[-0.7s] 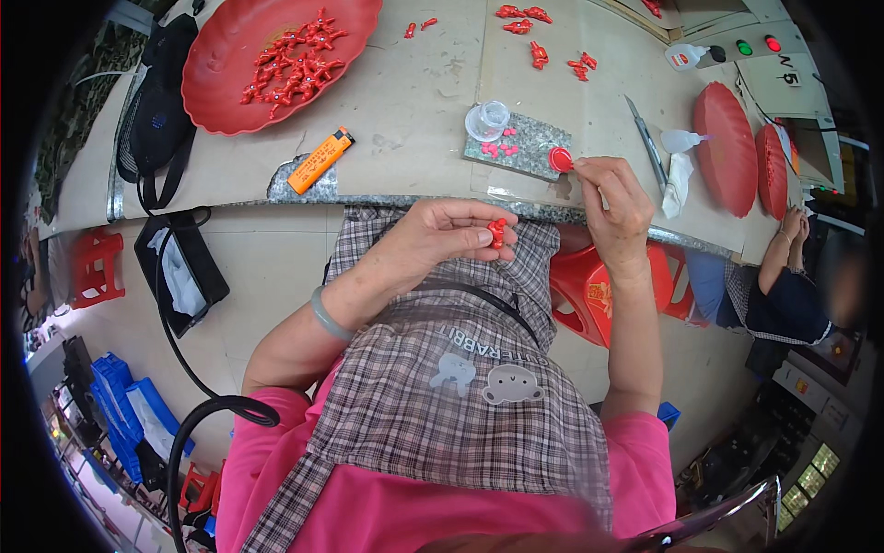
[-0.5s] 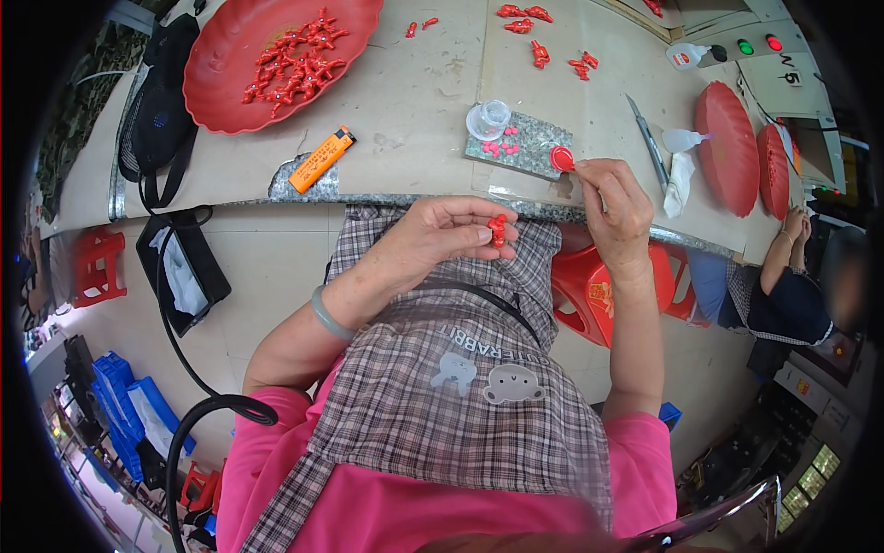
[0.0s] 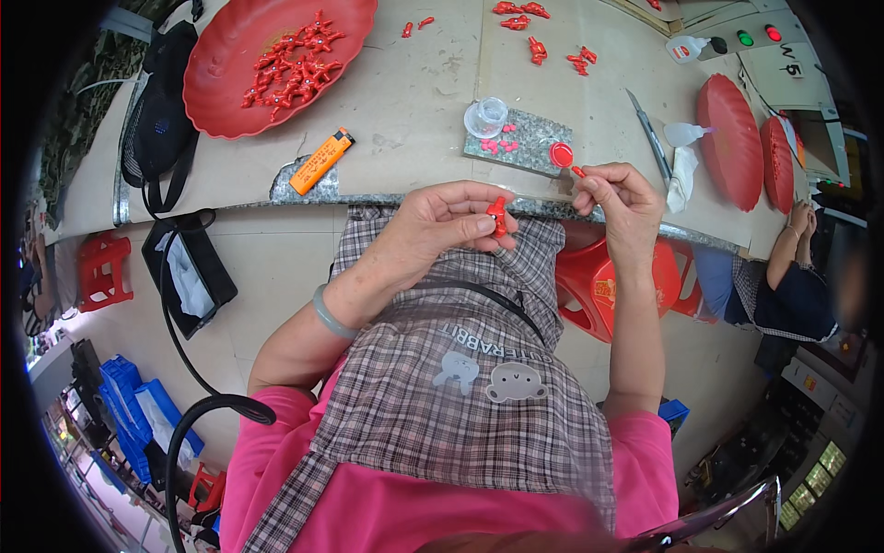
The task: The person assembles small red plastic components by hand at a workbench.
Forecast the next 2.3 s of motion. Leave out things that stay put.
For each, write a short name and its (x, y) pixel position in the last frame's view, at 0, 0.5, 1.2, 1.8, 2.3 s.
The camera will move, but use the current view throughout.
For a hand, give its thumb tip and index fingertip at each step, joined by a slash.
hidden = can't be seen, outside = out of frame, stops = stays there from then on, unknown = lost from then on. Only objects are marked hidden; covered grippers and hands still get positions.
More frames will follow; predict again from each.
small red plastic limb piece: (577, 171) (534, 221) (517, 231) (511, 242) (513, 238)
left hand: (493, 219)/(510, 204) (494, 223)/(509, 207) (496, 233)/(507, 212) (495, 240)/(502, 222) (495, 239)/(502, 221)
right hand: (586, 178)/(583, 169) (545, 225)/(541, 215) (528, 233)/(524, 229) (521, 244)/(517, 238) (514, 244)/(520, 228)

